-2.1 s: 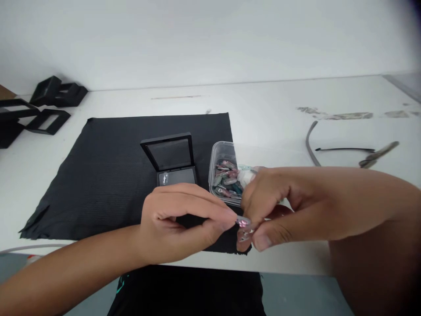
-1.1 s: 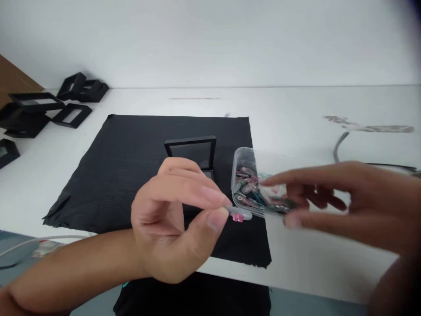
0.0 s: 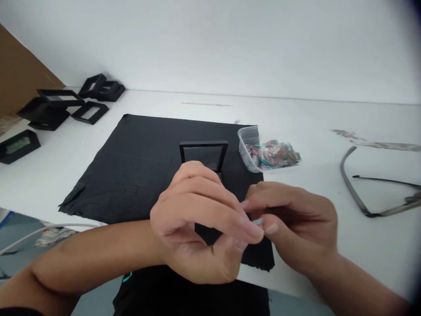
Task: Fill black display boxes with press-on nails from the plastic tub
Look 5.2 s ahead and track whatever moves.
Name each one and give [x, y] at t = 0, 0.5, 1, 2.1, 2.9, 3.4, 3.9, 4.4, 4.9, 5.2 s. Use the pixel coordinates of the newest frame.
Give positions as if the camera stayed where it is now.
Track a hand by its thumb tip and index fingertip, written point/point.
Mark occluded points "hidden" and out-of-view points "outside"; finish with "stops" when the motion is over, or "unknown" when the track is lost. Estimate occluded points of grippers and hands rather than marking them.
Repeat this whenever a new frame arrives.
grey press-on nail with pink flower: [258, 222] [257, 216] [268, 231] [255, 221] [281, 225] [252, 200] [253, 198] [246, 191] [247, 187] [241, 180]
left hand: [258, 210]/[252, 232] [255, 210]/[261, 226] unknown
right hand: [246, 217]/[240, 213] [251, 215]/[254, 223] [266, 217]/[266, 234] [255, 220]/[257, 226] [280, 221]/[272, 228] [253, 195]/[249, 200] [244, 212]/[243, 188] [244, 204]/[240, 188] [242, 201]/[238, 183] [239, 192]/[234, 177]

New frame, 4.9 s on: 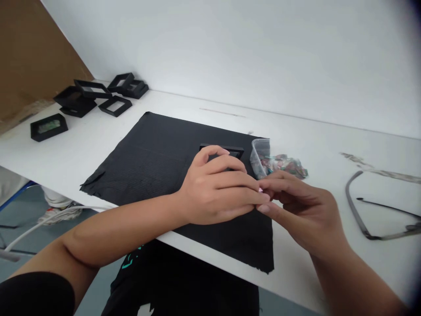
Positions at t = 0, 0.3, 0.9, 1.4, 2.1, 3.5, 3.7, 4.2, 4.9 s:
clear plastic tub of press-on nails: [279, 162] [279, 162] [279, 162] [279, 162] [279, 162] [274, 195] [274, 199] [264, 203] [266, 202]
grey press-on nail with pink flower: [261, 190] [255, 183] [228, 189] [221, 186] [213, 183] hidden hidden hidden hidden
left hand: [260, 194]/[262, 195] [255, 184]/[267, 186] [219, 145]/[231, 126] [223, 154]/[236, 158] [217, 137]/[220, 144] [266, 260]/[286, 225] [263, 243]/[260, 215] [251, 212]/[234, 208] [251, 210]/[239, 207]
right hand: [254, 202]/[253, 185] [251, 194]/[249, 179] [230, 195]/[224, 181] [212, 188]/[211, 179] [215, 189]/[213, 181] [289, 197]/[288, 183] [287, 184]/[291, 171] [263, 202]/[254, 165] [283, 203]/[270, 170]

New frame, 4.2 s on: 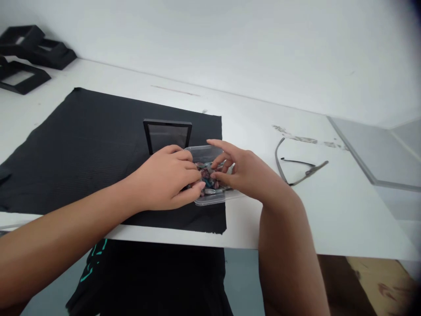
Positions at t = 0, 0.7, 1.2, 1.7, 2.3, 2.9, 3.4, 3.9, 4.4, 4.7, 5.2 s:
clear plastic tub of press-on nails: [214, 176] [216, 174] [216, 173] [214, 172] [208, 169] stops
long pale grey-green press-on nail: hidden hidden [233, 167] [223, 176] [215, 179] [210, 176] [208, 174] [205, 171] [210, 169] [218, 177] [220, 176]
left hand: [203, 186]/[190, 186] [203, 184]/[195, 184] [204, 183]/[197, 183] [214, 183]/[208, 168] [199, 184]/[207, 184] [199, 178]/[202, 184] [198, 176]/[195, 183] [196, 172]/[195, 180] [203, 167]/[204, 183] [206, 175]/[206, 188] [205, 173]/[206, 187]
right hand: [216, 175]/[206, 142] [227, 171]/[217, 144] [238, 163]/[236, 140] [228, 173]/[228, 149] [217, 180]/[220, 157] [215, 176]/[217, 158] [214, 176]/[212, 161] [212, 173]/[207, 175] [219, 173]/[213, 158] [220, 176]/[215, 166] [216, 178]/[216, 168]

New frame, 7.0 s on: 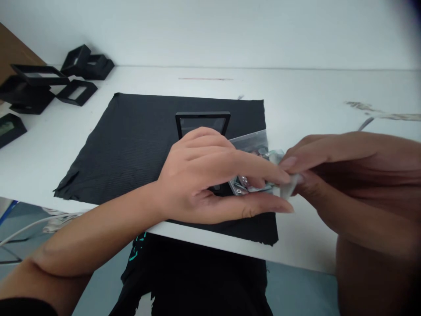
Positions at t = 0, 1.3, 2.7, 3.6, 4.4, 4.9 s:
clear plastic tub of press-on nails: [259, 165] [270, 161] [272, 161] [273, 159] [265, 165] [264, 167]
long pale grey-green press-on nail: [289, 186] hidden [206, 158] hidden hidden hidden
left hand: [301, 202]/[278, 186] [211, 156]/[206, 156] [199, 168]/[182, 158] [214, 157]/[200, 156] [237, 183]/[246, 169] [236, 190]/[241, 172]
right hand: [278, 170]/[280, 172] [265, 150]/[275, 152] [268, 153]/[267, 147] [273, 142]/[270, 157] [256, 172]/[253, 169] [256, 182]/[254, 182]

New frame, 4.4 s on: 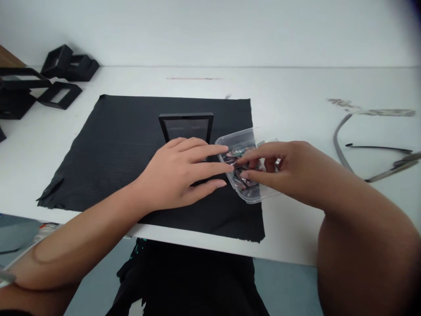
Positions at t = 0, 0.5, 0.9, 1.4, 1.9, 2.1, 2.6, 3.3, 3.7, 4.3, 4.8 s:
clear plastic tub of press-on nails: [249, 164] [246, 167] [246, 169] [246, 169] [243, 170] [244, 170] [242, 171] [237, 173] [239, 171] [279, 144] [268, 144]
small grey press-on nail: hidden hidden hidden hidden hidden hidden hidden hidden [206, 151] [217, 185] [223, 202]
left hand: [222, 184]/[231, 169] [221, 191]/[226, 172] [218, 183]/[229, 175] [219, 184]/[231, 173] [223, 191]/[229, 175] [223, 189]/[230, 175] [223, 190]/[228, 169] [245, 204]/[234, 198] [209, 159]/[209, 157] [216, 180]/[218, 177] [215, 197]/[214, 202]
right hand: [242, 171]/[239, 168] [241, 182]/[240, 181] [238, 186]/[237, 186] [236, 184]/[240, 189] [233, 182]/[234, 181] [235, 184]/[234, 184] [245, 172]/[249, 174] [232, 202]/[241, 199] [231, 214]/[230, 175] [264, 145]/[270, 132] [220, 227]/[214, 191]

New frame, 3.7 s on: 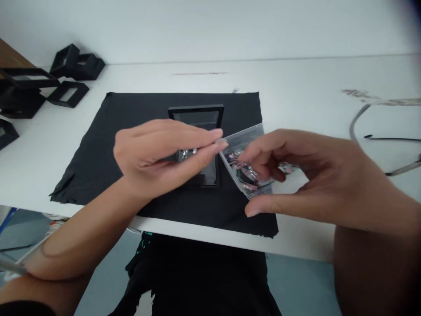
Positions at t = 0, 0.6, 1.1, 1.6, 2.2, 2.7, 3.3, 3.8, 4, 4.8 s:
clear plastic tub of press-on nails: [255, 162] [296, 134] [299, 138] stops
small grey press-on nail: [221, 140] [232, 176] [239, 193] [236, 199] [236, 209] [240, 218] [233, 205] [240, 183] [230, 176] [210, 163]
left hand: [224, 149]/[225, 146] [232, 170]/[231, 169] [231, 187]/[228, 194] [231, 192]/[225, 199] [231, 200]/[216, 199] [221, 211]/[211, 201] [227, 219]/[212, 201] [223, 195]/[228, 184] [229, 191]/[228, 181] unknown
right hand: [246, 206]/[244, 167] [279, 136]/[285, 122] [237, 218]/[233, 179] [235, 211]/[232, 188] [238, 221]/[227, 201] [246, 222]/[220, 211] [234, 199]/[225, 203] [227, 178]/[213, 172] [231, 185]/[218, 164] [209, 168]/[207, 163]

